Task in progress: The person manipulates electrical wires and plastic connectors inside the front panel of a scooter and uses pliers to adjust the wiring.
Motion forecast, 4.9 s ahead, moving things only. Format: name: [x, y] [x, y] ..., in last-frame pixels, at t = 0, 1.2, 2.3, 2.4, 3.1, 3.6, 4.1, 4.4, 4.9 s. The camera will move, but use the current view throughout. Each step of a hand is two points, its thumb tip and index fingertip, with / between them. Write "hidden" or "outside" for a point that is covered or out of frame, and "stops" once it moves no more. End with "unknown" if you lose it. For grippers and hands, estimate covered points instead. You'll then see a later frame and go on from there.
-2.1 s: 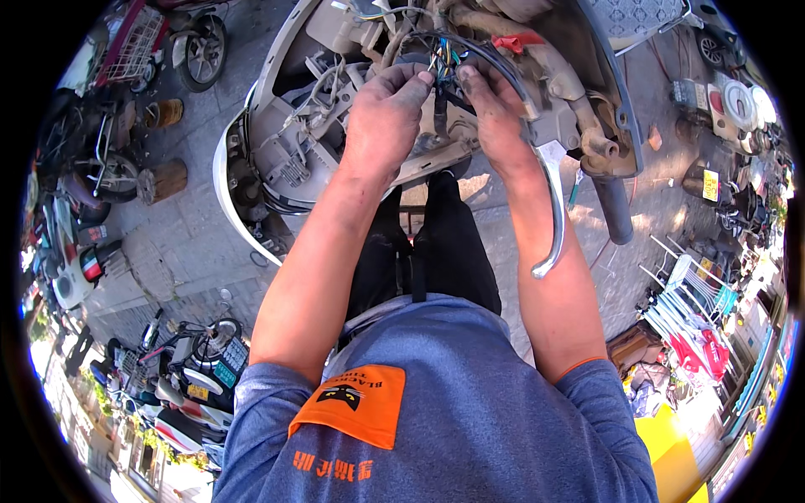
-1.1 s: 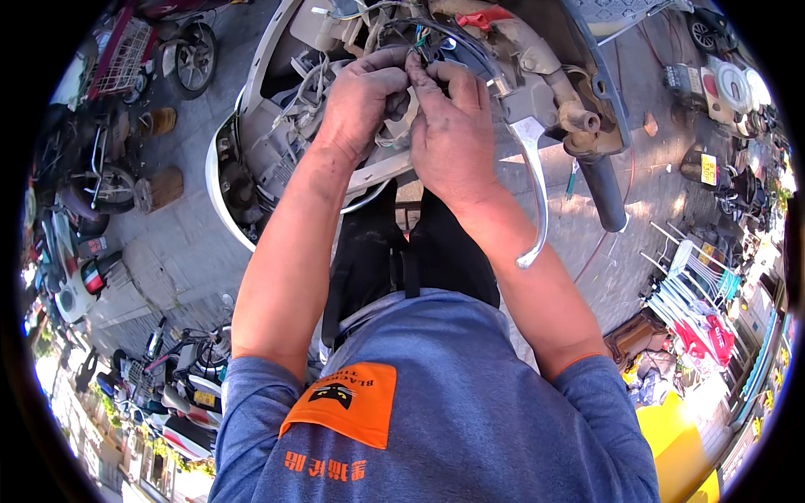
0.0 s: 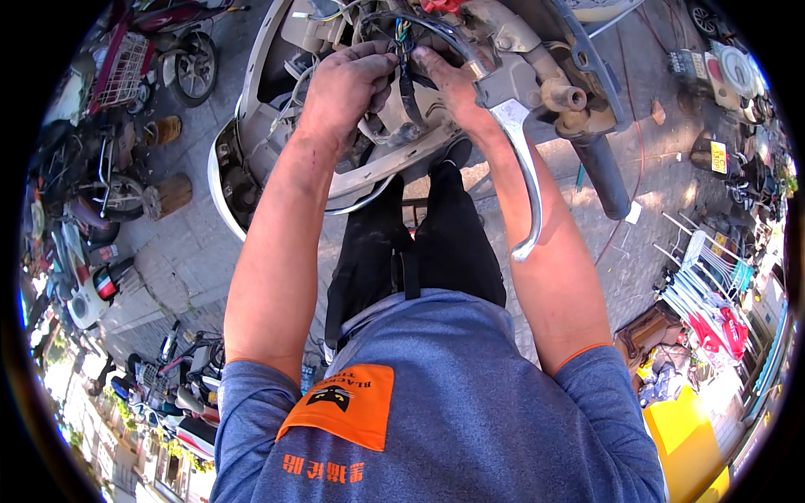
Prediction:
multicolored wire bundle with black wrap: [404, 53] [400, 48] [389, 44] stops
right hand: [415, 53]/[418, 44] [404, 55]/[406, 45] [399, 55]/[393, 53] [400, 56]/[394, 53] [426, 56]/[403, 40] [406, 61]/[399, 41] [436, 43]/[411, 33] [448, 41]/[411, 35] [437, 47]/[417, 30]

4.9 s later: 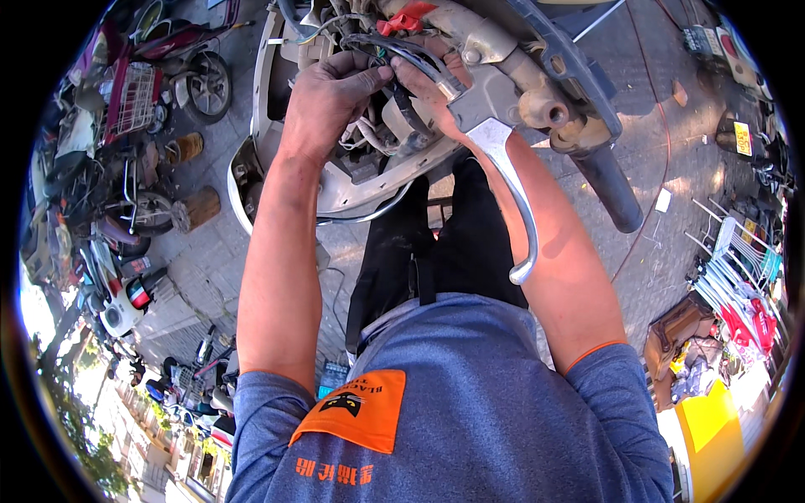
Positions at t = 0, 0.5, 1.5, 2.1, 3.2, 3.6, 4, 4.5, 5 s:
multicolored wire bundle with black wrap: [384, 60] [385, 60] [380, 60] [394, 71] [400, 59] [402, 59] [406, 60] [399, 63] [396, 59]
left hand: [384, 69]/[384, 76] [377, 68]/[378, 66] [378, 63]/[383, 65] [386, 69]/[390, 70] [396, 78]/[391, 76] [421, 88]/[412, 79] [399, 63]/[399, 68] [387, 70]/[393, 70] [390, 71]/[393, 67]
right hand: [427, 56]/[406, 39] [398, 72]/[393, 47] [391, 81]/[388, 58] [415, 62]/[411, 51] [413, 72]/[415, 53] [422, 59]/[416, 38] [437, 48]/[420, 44] [412, 54]/[407, 54] [402, 62]/[399, 56]

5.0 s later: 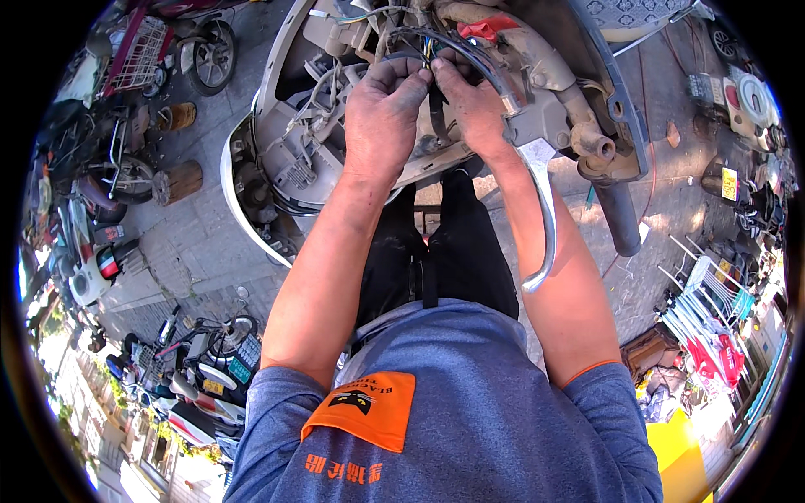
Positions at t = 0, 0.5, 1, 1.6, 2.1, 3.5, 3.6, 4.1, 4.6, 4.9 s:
multicolored wire bundle with black wrap: [430, 60] [433, 65] [431, 61] [433, 62] [434, 63] [446, 71] [450, 69] [449, 69] [430, 66] [428, 62]
left hand: [423, 70]/[425, 67] [425, 69]/[424, 61] [423, 63]/[425, 59] [418, 66]/[425, 64] [422, 67]/[426, 70] [417, 82]/[427, 75] [412, 72]/[422, 72] [432, 67]/[438, 70] [413, 57]/[418, 65] [410, 56]/[415, 62]
right hand: [435, 64]/[432, 57] [456, 64]/[452, 53] [440, 73]/[443, 59] [444, 67]/[438, 56] [442, 60]/[440, 56] [454, 61]/[448, 57] [460, 60]/[454, 55] [462, 65]/[457, 54] [439, 64]/[436, 60] [434, 75]/[438, 64]

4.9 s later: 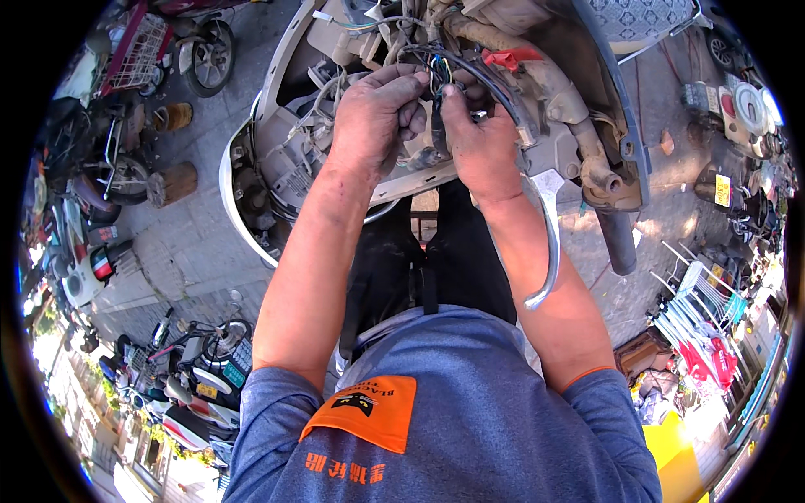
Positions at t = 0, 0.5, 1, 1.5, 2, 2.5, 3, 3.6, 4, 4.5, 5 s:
left hand: [422, 71]/[426, 78] [427, 74]/[432, 75] [424, 76]/[430, 74] [426, 78]/[433, 78] [420, 71]/[426, 79] [429, 76]/[431, 83] [436, 84]/[433, 86] [416, 73]/[424, 76] stops
right hand: [444, 91]/[448, 80] [440, 103]/[449, 83] [436, 92]/[442, 84] [430, 90]/[432, 90] [441, 85]/[437, 83] [445, 91]/[442, 80] [444, 96]/[447, 79] [437, 99]/[443, 88] [439, 98]/[441, 81] [453, 95]/[451, 82] [452, 95]/[453, 83]

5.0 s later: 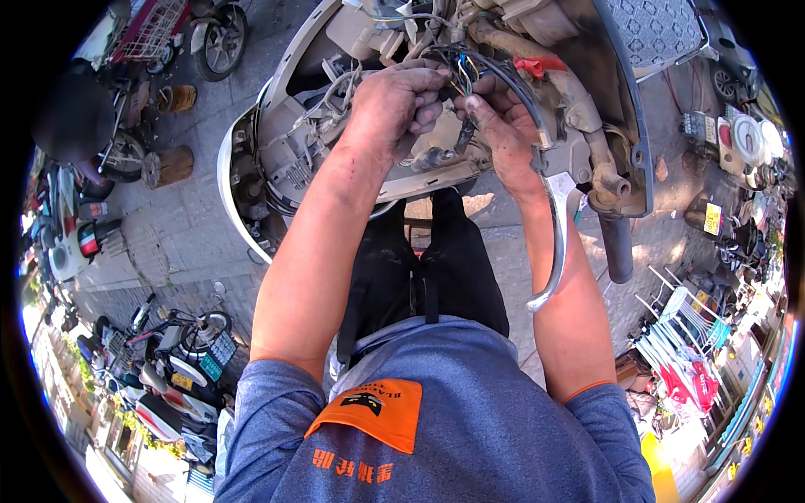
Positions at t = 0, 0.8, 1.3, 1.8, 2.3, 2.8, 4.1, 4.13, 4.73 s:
multicolored wire bundle with black wrap: [465, 78] [460, 96] stops
scooter handlebar with gray instrument housing: [574, 80] [574, 80] [574, 80] outside outside outside outside outside outside
left hand: [440, 72]/[442, 75] [416, 136]/[431, 137] [512, 241]/[481, 196] [604, 239]/[505, 211] [598, 229]/[511, 220] [596, 229]/[510, 224] [612, 221]/[517, 212] [611, 222]/[518, 212] [625, 218]/[518, 193]
right hand: [469, 99]/[470, 89] [463, 143]/[477, 113] [584, 176]/[585, 174] outside outside outside outside outside [603, 71]/[579, 40]

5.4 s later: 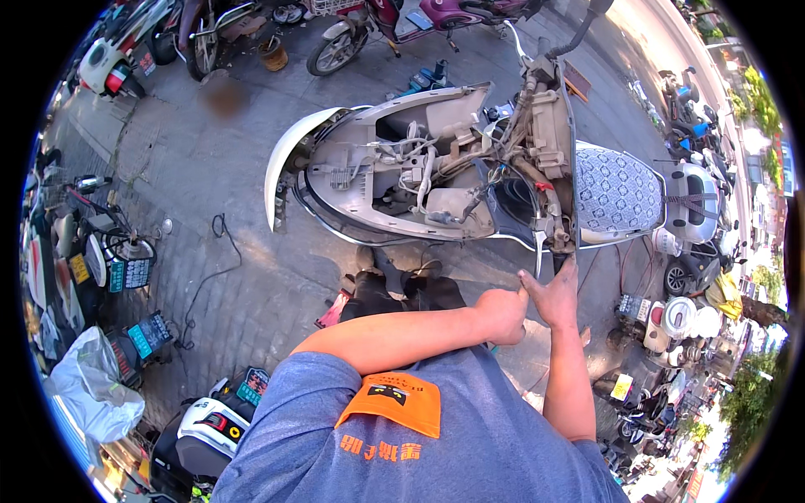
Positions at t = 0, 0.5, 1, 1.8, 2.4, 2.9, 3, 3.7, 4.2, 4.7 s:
scooter handlebar with gray instrument housing: [551, 145] [548, 144] [546, 147] [542, 158] [568, 187] [581, 192] [581, 192] [574, 190] [559, 179] [560, 180]
left hand: [515, 328]/[511, 292] [476, 286]/[472, 273] [468, 244]/[466, 252] [528, 12]/[521, 12] [573, 76]/[567, 81] [571, 75]/[568, 81] [571, 76]/[568, 82] [571, 74]/[571, 80] stops
right hand: [524, 273]/[572, 253] [542, 267]/[563, 255] [540, 271]/[561, 258] [541, 285]/[556, 269] [540, 301]/[555, 280] [544, 298]/[554, 281] [546, 298]/[553, 282] [541, 302]/[557, 281] [534, 296]/[557, 277] [535, 297]/[559, 276]

